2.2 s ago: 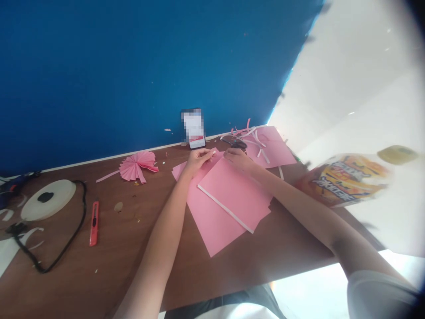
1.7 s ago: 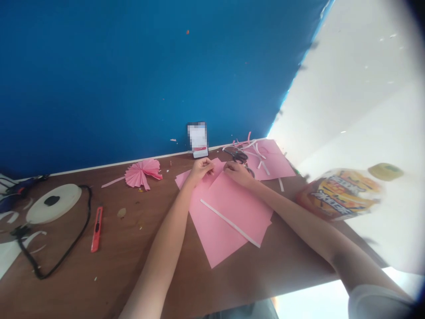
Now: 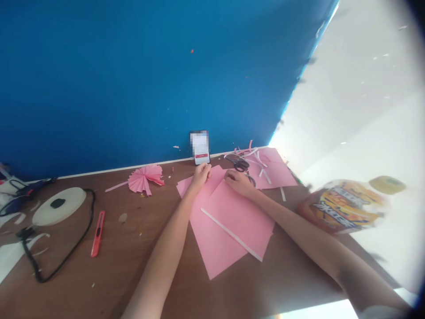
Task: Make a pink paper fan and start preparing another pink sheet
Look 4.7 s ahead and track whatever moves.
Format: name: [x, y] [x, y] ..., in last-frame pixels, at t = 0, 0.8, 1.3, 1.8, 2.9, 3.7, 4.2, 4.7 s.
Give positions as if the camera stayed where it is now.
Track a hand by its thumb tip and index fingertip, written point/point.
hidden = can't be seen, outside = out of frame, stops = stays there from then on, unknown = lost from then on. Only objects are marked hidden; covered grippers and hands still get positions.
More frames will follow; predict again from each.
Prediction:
left hand: [212, 165]/[209, 173] [217, 169]/[216, 170] [218, 168]/[215, 175] [220, 170]/[218, 172] [221, 171]/[218, 174] [217, 169]/[212, 165] [214, 170]/[213, 160] [218, 169]/[213, 171]
right hand: [228, 179]/[227, 181] [228, 179]/[228, 181] [229, 178]/[228, 181] [228, 175]/[229, 178] [219, 181]/[224, 186] [220, 183]/[222, 186] stops

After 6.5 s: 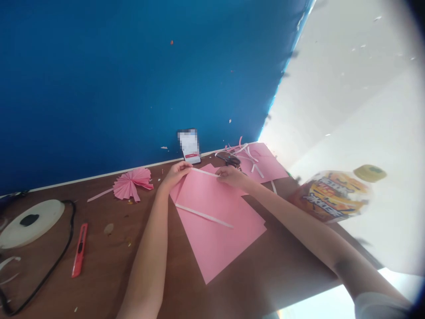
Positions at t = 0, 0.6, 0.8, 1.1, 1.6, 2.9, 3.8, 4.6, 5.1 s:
pink paper sheet with taped edges: [208, 196] [215, 204] [217, 203] [216, 203] [220, 200] [233, 164] stops
white tape backing strip: [209, 174] [212, 181] [214, 181] [213, 182] [213, 176] hidden hidden [247, 176] [246, 174]
left hand: [192, 169]/[192, 168] [207, 183]/[203, 185] [206, 183]/[199, 186] [204, 184]/[198, 186] [207, 189]/[202, 192] [213, 167]/[220, 174] [216, 173]/[218, 175] stops
right hand: [219, 180]/[216, 180] [222, 182]/[221, 184] [223, 183]/[223, 184] [224, 182]/[224, 183] [223, 172]/[221, 165] [221, 173]/[214, 167] [222, 177]/[217, 175] [219, 177]/[212, 172] [220, 176]/[212, 170]

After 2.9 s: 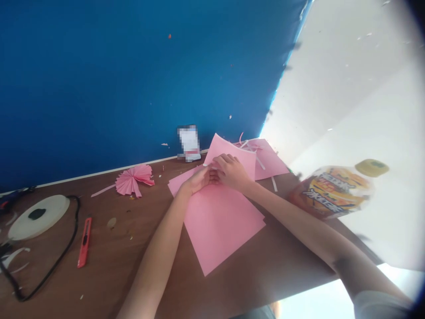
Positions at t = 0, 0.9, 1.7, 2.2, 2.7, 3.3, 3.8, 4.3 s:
left hand: [213, 163]/[220, 170] [215, 169]/[218, 171] [215, 171]/[221, 171] [216, 170]/[221, 172] [214, 168]/[217, 170] [216, 172]/[219, 173] stops
right hand: [220, 169]/[214, 163] [222, 173]/[218, 171] [219, 173]/[212, 168] [220, 172]/[212, 166] stops

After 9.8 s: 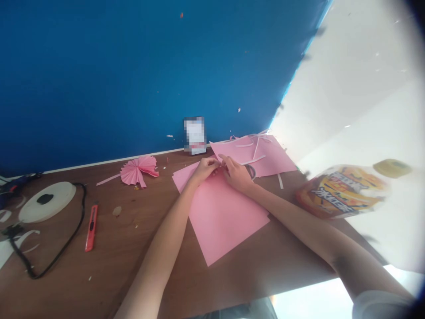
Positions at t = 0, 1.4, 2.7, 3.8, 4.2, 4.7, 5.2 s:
white tape backing strip: [249, 161] [248, 162] [248, 161] [251, 163] [252, 164] [240, 153] [255, 142]
left hand: [221, 163]/[221, 168] [221, 162]/[221, 167] [222, 162]/[220, 167] [221, 162]/[216, 165] [220, 160]/[216, 163] [217, 159]/[212, 150] [215, 162]/[216, 154]
right hand: [226, 168]/[219, 157] [229, 170]/[219, 158] [231, 171]/[220, 162] [228, 167]/[223, 166] [233, 167]/[230, 169] [249, 151]/[248, 150] [275, 132]/[279, 134]

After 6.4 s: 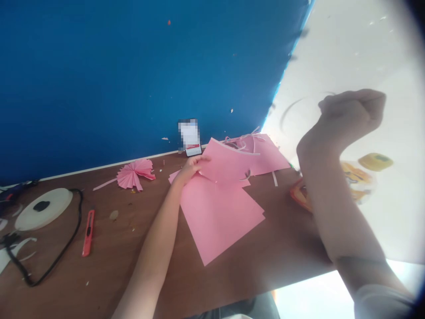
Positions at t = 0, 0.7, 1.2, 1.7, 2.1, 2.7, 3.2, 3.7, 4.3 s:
pink paper sheet with taped edges: [226, 163] [229, 175] [228, 174] [224, 177] [226, 183] [227, 201] [224, 201] [216, 204] [215, 203]
plain pink paper sheet: [268, 155] [268, 155] [268, 155] [268, 155] [268, 155] [268, 155] [258, 157] [258, 147] [258, 122]
left hand: [201, 171]/[211, 158] [197, 172]/[207, 164] [198, 165]/[205, 158] [196, 158]/[202, 152] [191, 154]/[193, 149] [201, 160]/[203, 156] [216, 179]/[216, 169] [219, 173]/[221, 167] [218, 168]/[219, 166]
right hand: [334, 115]/[345, 106] [231, 160]/[229, 159] [236, 154]/[235, 158] [238, 160]/[237, 163] [235, 165]/[230, 159] [246, 151]/[250, 146] [262, 146]/[271, 139] [269, 134]/[270, 128] [276, 112]/[272, 113]

